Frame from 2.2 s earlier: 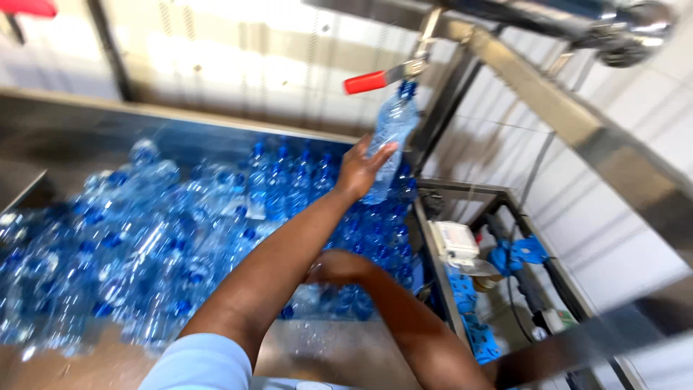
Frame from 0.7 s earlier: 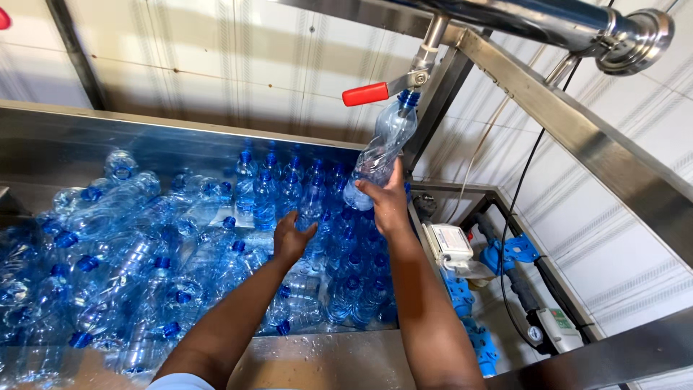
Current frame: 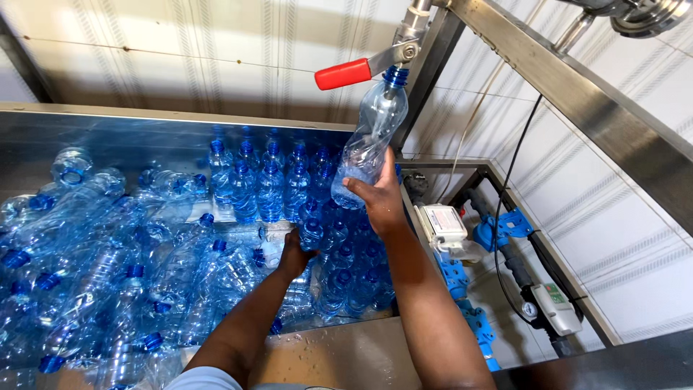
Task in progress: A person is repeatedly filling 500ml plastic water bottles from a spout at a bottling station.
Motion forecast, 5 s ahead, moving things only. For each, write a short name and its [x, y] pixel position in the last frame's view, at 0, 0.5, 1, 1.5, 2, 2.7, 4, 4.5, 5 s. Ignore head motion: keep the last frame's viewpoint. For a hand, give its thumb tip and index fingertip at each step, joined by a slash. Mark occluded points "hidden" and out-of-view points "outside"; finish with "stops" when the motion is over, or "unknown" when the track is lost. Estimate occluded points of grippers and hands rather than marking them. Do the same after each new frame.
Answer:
clear blue plastic bottle: [370, 139] [374, 140] [379, 140] [373, 141] [372, 154] [376, 153] [360, 154] [234, 177] [224, 178]
clear blue plastic bottle: hidden hidden hidden [260, 184] [407, 162] [412, 171] [406, 138] [377, 135] [383, 137]
left hand: [320, 254]/[306, 230] [274, 239]/[280, 231] [282, 212]/[280, 207] [204, 190]/[201, 152] [358, 184]/[329, 162] [361, 147]/[365, 134] [380, 145]/[355, 121] [257, 174]/[224, 159] [247, 184]/[219, 173]
right hand: [342, 179]/[379, 138] [344, 180]/[382, 139] [345, 172]/[385, 134] [344, 178]/[382, 138] [387, 179]/[373, 149] [400, 185]/[383, 167] [389, 169]/[419, 140] [342, 158]/[381, 128] [349, 162]/[395, 137]

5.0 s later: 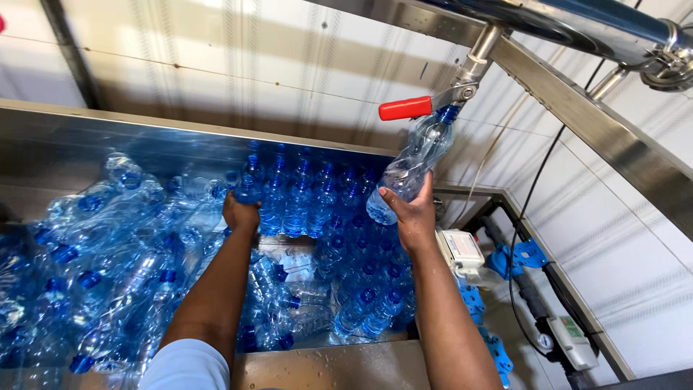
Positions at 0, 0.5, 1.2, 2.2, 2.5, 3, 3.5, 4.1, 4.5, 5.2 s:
clear blue plastic bottle: [412, 165] [411, 164] [423, 160] [421, 160] [425, 165] [437, 169] [435, 171] [432, 172] [356, 218] [345, 293]
clear blue plastic bottle: hidden hidden hidden hidden [363, 232] [436, 171] [446, 172] [437, 165] [410, 157] [415, 162]
left hand: [266, 200]/[239, 187] [254, 216]/[235, 208] [428, 174]/[405, 151] [423, 168]/[403, 144] [429, 170]/[410, 149] [441, 174]/[417, 158] [437, 171]/[415, 153] [430, 164]/[413, 151] [353, 228]/[332, 210] [346, 294]/[330, 277]
right hand: [378, 187]/[422, 165] [375, 188]/[419, 165] [317, 248]/[341, 223] [308, 272]/[320, 259] [367, 231]/[376, 225] [423, 209]/[441, 177] [416, 201]/[441, 170] [417, 202]/[443, 168] [384, 185]/[423, 153] [389, 190]/[432, 165]

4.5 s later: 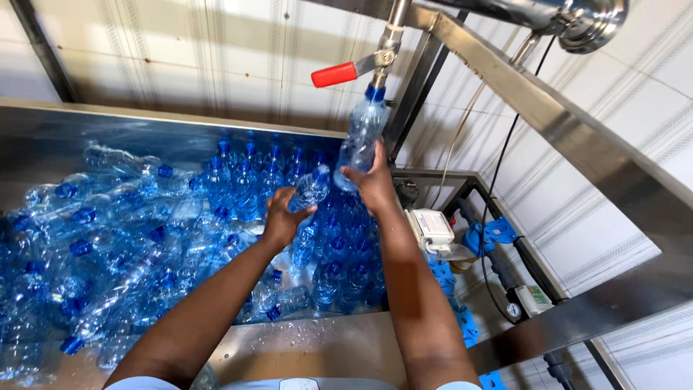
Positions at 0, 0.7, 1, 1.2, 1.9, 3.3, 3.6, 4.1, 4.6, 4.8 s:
clear blue plastic bottle: [307, 193] [311, 270] [311, 272] [311, 271] [311, 271] hidden hidden hidden hidden hidden
clear blue plastic bottle: hidden hidden hidden hidden [260, 183] [393, 154] [388, 150] [383, 149] stops
left hand: [318, 210]/[300, 195] [321, 278]/[306, 262] [321, 283]/[298, 272] [310, 310]/[299, 304] [271, 204]/[257, 170] [383, 150]/[358, 134] [384, 148]/[363, 131] [377, 148]/[356, 130] [378, 145]/[360, 128] [372, 146]/[353, 129]
right hand: [339, 165]/[376, 135] [339, 167]/[384, 145] [336, 168]/[382, 143] [335, 167]/[380, 140] [337, 165]/[372, 143] [363, 178]/[384, 157] [361, 171]/[382, 152] [357, 172]/[379, 151] [357, 171]/[387, 146] [363, 172]/[392, 147]

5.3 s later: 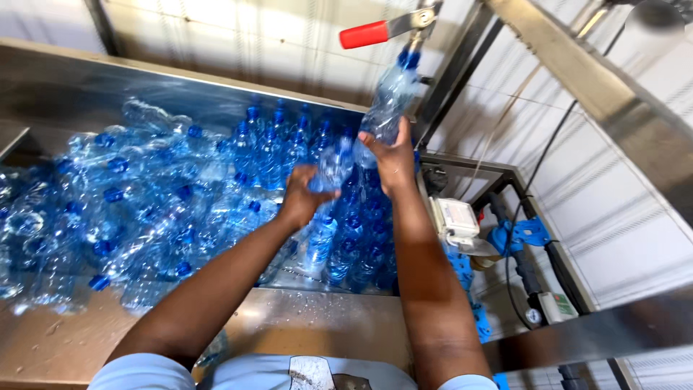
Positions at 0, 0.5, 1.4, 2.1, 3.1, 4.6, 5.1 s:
clear blue plastic bottle: [330, 173] [308, 257] hidden hidden hidden hidden hidden
clear blue plastic bottle: [388, 106] [391, 108] [395, 101] [394, 105] [395, 85] [382, 106] [367, 117]
clear blue plastic bottle: hidden [195, 316] [195, 316] [232, 333] [423, 125] [413, 123] [404, 125]
left hand: [341, 198]/[320, 173] [323, 265]/[307, 248] [272, 287]/[290, 281] [231, 303]/[248, 290] [400, 151]/[419, 128] [404, 112]/[389, 95] [385, 123]/[368, 99]
right hand: [359, 130]/[396, 111] [355, 133]/[403, 108] [360, 131]/[403, 108] [360, 132]/[402, 112] [405, 158]/[394, 140] [371, 155]/[407, 129] [383, 155]/[417, 126]

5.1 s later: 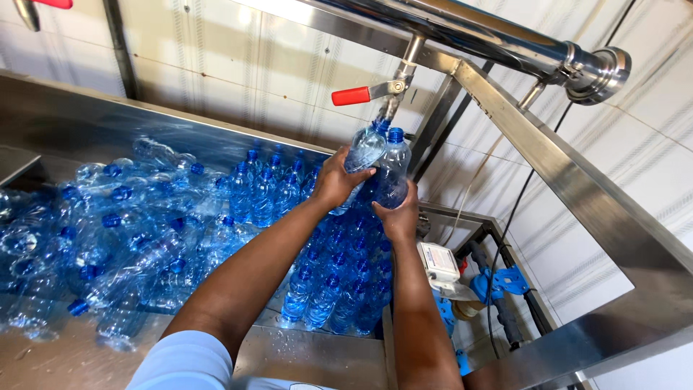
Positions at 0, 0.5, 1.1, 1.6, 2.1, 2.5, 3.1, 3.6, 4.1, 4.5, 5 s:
clear blue plastic bottle: [360, 163] [346, 153] [267, 154] [228, 206] [47, 268] outside outside stops
clear blue plastic bottle: [391, 169] [381, 154] [391, 149] [385, 151] [379, 179] [380, 190] [412, 171] [402, 153] [386, 128] [380, 153] [384, 152]
clear blue plastic bottle: hidden hidden hidden hidden hidden hidden hidden [228, 216] [389, 171] [408, 180] [419, 171]
left hand: [375, 169]/[361, 148] [358, 172]/[337, 145] [282, 182]/[263, 154] [250, 229]/[238, 205] [79, 270]/[55, 253] outside [32, 266]/outside [241, 225]/[254, 212] [375, 193]/[403, 184] [359, 148]/[373, 156] [392, 164]/[382, 163]
right hand: [373, 198]/[404, 174] [351, 185]/[389, 163] [358, 167]/[397, 160] [356, 172]/[382, 165] [364, 167]/[392, 167] [380, 175]/[382, 178] [389, 180]/[419, 174] [364, 178]/[401, 168] [386, 209]/[384, 179] [401, 209]/[392, 184] [402, 192]/[415, 179]

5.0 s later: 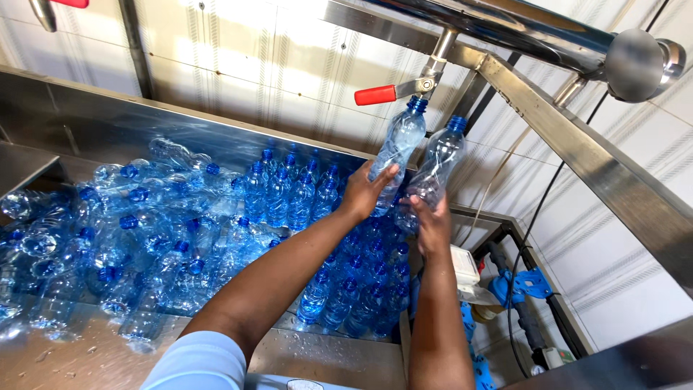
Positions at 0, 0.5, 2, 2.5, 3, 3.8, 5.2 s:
clear blue plastic bottle: [394, 155] [384, 159] outside outside outside outside hidden
clear blue plastic bottle: [431, 173] [419, 170] [406, 196] [441, 178] [409, 169] [412, 175] [431, 148]
clear blue plastic bottle: [155, 295] [155, 295] [155, 295] [155, 295] [155, 295] [193, 271] [403, 178]
left hand: [402, 167]/[392, 165] [391, 184]/[375, 170] outside outside [9, 252]/outside [214, 287]/[184, 266] [405, 204]/[395, 164]
right hand: [413, 195]/[426, 181] [394, 194]/[429, 175] [394, 189]/[427, 194] [418, 234]/[413, 195] [374, 178]/[422, 178] [382, 186]/[417, 171] [429, 190]/[418, 162]

